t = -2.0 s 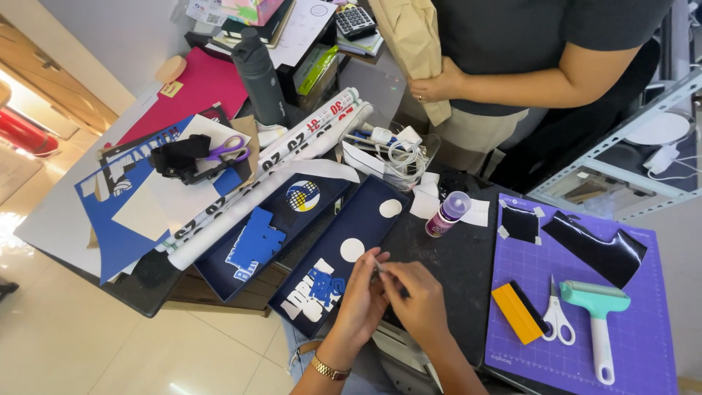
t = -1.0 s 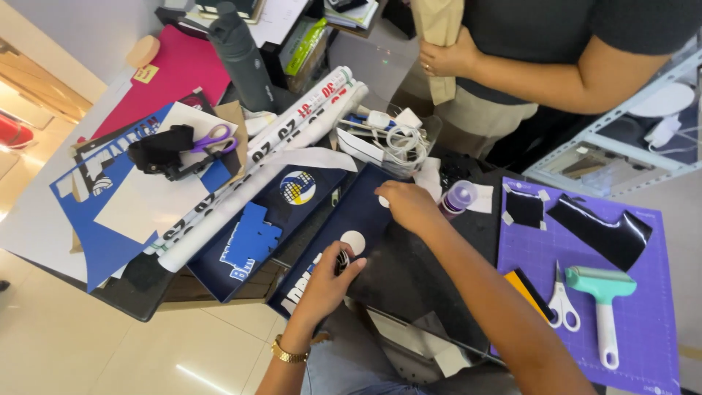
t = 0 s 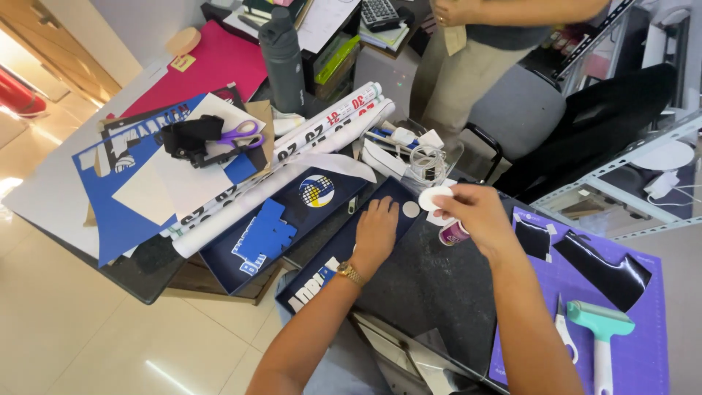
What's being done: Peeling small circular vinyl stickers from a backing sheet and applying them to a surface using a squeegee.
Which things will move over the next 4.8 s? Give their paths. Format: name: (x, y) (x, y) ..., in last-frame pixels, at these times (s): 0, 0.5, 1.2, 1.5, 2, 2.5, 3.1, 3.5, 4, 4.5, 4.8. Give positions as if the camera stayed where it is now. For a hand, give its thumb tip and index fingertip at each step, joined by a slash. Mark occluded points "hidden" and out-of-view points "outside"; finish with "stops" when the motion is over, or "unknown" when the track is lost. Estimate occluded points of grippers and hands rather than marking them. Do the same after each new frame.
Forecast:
glossy black vinyl sheet: (605, 270) (605, 270) (605, 270) (605, 270) (605, 270) (605, 270) (605, 270) (605, 270) (600, 261) (526, 341) (424, 314)
black and white volleyball cutout: (366, 232) (374, 219) stops
small white circle: (441, 196) (525, 219) (538, 262) (501, 297) (468, 297) (477, 297) (455, 293) stops
small white circle: (429, 200) (503, 218) (520, 260) (482, 292) (454, 296) (461, 296) (436, 287) stops
small white circle: (410, 208) (413, 210) (516, 263) (438, 254) (360, 244) (454, 292) (429, 283) (422, 282) stops
left hand: (395, 219)/(395, 206) (413, 209)/(405, 206) (523, 268)/(521, 254) (470, 286)/(465, 274) (361, 251)/(356, 230) (458, 296)/(460, 281) (431, 287)/(435, 273) (425, 291)/(425, 281) (396, 307)/(399, 298) (510, 359)/(530, 303) (400, 305)/(406, 292)
right hand: (436, 203)/(435, 197) (515, 220)/(504, 211) (530, 263)/(526, 257) (495, 297)/(492, 287) (464, 298)/(468, 287) (470, 298)/(475, 284) (458, 295)/(460, 287) (567, 267)/(584, 255) (603, 275)/(611, 249) (522, 357)/(517, 322) (542, 343)/(546, 333)

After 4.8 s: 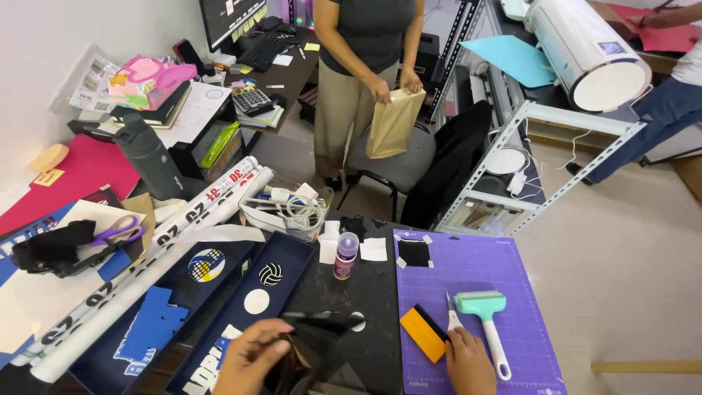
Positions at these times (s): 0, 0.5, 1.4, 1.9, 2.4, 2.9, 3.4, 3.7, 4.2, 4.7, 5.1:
white scissors: (453, 318) (451, 322) (452, 325) outside (326, 388) (222, 313) (307, 387) outside outside outside outside
glossy black vinyl sheet: (310, 346) (210, 276) (246, 278) (326, 287) (220, 269) (57, 338) (258, 281) (322, 287) (336, 300) (339, 314) (349, 314)
left hand: (286, 344)/(290, 330) (189, 320)/(195, 296) (257, 325)/(233, 280) (337, 358)/(345, 292) (252, 327)/(244, 266) (82, 384)/(42, 336) (285, 341)/(283, 296) (332, 351)/(341, 305) (329, 379)/(344, 329) outside/(359, 346) outside/(365, 356)
right hand: (448, 342)/(449, 331) (453, 334)/(456, 327) (458, 339)/(462, 315) outside/(407, 370) (382, 371)/(372, 336) (252, 314)/(247, 296) (370, 369)/(352, 337) outside/(383, 379) outside/(380, 388) outside outside

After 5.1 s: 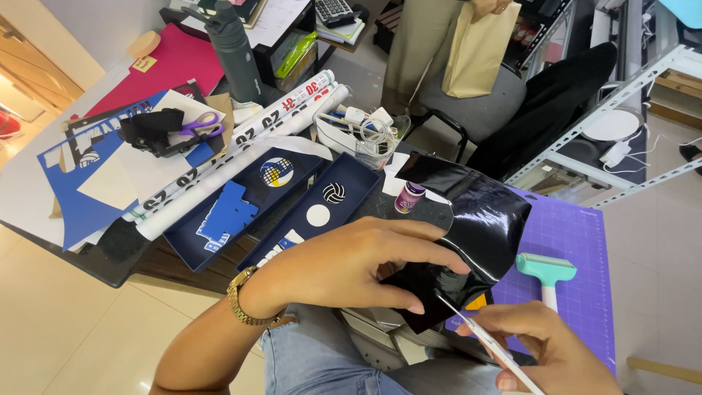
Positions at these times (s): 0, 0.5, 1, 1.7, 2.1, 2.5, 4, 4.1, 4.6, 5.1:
white scissors: (486, 339) (486, 343) (484, 345) (482, 346) (481, 345) (477, 345) (495, 251) (494, 251) (503, 260) (503, 260)
glossy black vinyl sheet: (472, 225) (476, 226) (491, 234) (501, 233) (500, 232) (501, 234) (336, 179) (342, 181) (409, 216) (559, 223)
small black vinyl piece: hidden hidden hidden hidden hidden hidden (384, 244) (389, 246) (450, 296) (577, 366)
left hand: (429, 313)/(466, 274) (428, 319)/(471, 280) (432, 327)/(482, 287) (431, 334)/(486, 296) (432, 333)/(486, 292) (432, 337)/(485, 296) (380, 258)/(352, 207) (386, 258)/(356, 207) (436, 299)/(433, 255) (537, 245)/(561, 240)
right hand: (495, 376)/(452, 334) (493, 377)/(457, 335) (490, 373)/(452, 360) (490, 373)/(438, 345) (487, 371)/(437, 333) (481, 372)/(439, 352) (501, 267)/(503, 273) (499, 265)/(504, 266) (463, 315)/(469, 310) (585, 387)/(576, 394)

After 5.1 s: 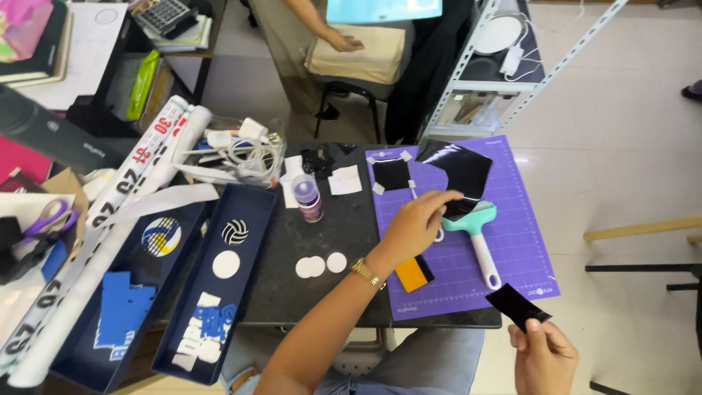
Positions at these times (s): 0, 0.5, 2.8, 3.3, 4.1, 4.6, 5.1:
glossy black vinyl sheet: (457, 176) (418, 184) stops
small black vinyl piece: (518, 307) (449, 285) (421, 260) stops
white paper sheet: hidden hidden outside outside outside (344, 59) (344, 59)
left hand: (441, 210)/(461, 196) (444, 265)/(448, 252) outside unknown
right hand: (532, 321)/(526, 332) (462, 293)/(467, 315) (469, 263)/(476, 260) (430, 231)/(437, 226) (448, 247)/(453, 231) (453, 249)/(459, 234) (436, 238)/(438, 229)

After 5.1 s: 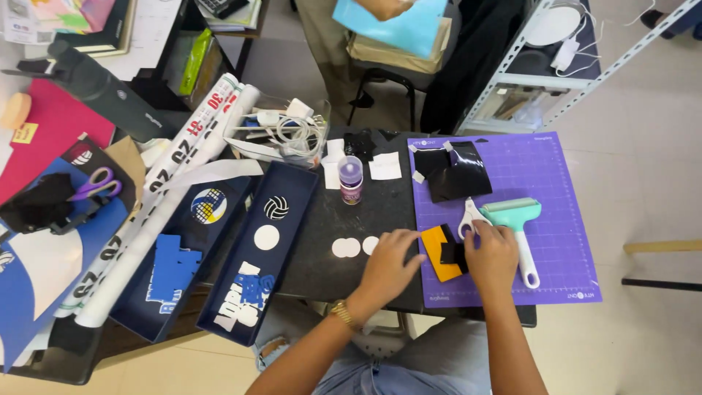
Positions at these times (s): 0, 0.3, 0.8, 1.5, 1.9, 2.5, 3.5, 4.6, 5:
white scissors: (472, 216) (475, 225) (475, 225) (475, 225) (475, 225) (480, 247) (450, 371) (461, 294) (494, 271)
small black vinyl piece: (453, 253) (455, 254) (453, 258) (469, 287) (405, 268) (354, 279) (400, 338) (306, 220) (302, 232)
left hand: (424, 258)/(421, 236) (455, 268)/(447, 245) (446, 271)/(445, 249) (456, 310)/(454, 291) (394, 283)/(396, 269) (341, 281)/(347, 267) (389, 360)/(409, 325) (316, 238)/(313, 186) (328, 178)/(346, 156)
right hand: (471, 234)/(474, 225) (473, 241)/(476, 232) (478, 255)/(479, 246) (490, 296)/(491, 295) (475, 250)/(485, 248) (481, 258)/(494, 258) outside/(443, 372) (471, 310)/(471, 308) (495, 289)/(504, 282)

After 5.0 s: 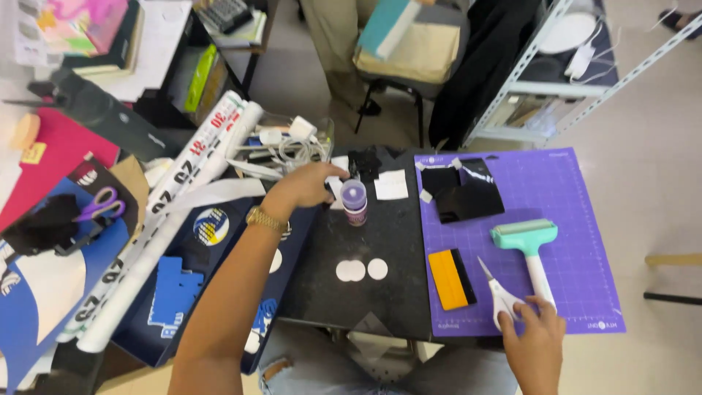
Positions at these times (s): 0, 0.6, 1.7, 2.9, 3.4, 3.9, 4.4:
small black vinyl piece: (301, 258) (297, 271) (381, 319) (384, 317) (383, 316) (383, 316) hidden
orange squeegee: (451, 279) (451, 279) (451, 279) (451, 279) (421, 279) (382, 314) (378, 309)
clear transfer tape piece: (371, 332) (373, 341) (379, 323) (384, 318) (383, 318) (383, 318) hidden
left hand: (327, 201)/(346, 178) (303, 280)/(302, 261) (369, 325)/(362, 314) (361, 323)/(367, 315) (382, 354)/(379, 328) (378, 355)/(379, 334) (373, 352)/(378, 335)
right hand: (502, 317)/(513, 309) (397, 346)/(397, 352) (383, 325)/(389, 327) (398, 305)/(412, 313) (421, 292)/(433, 271) (374, 320)/(380, 289) (372, 317)/(377, 289)

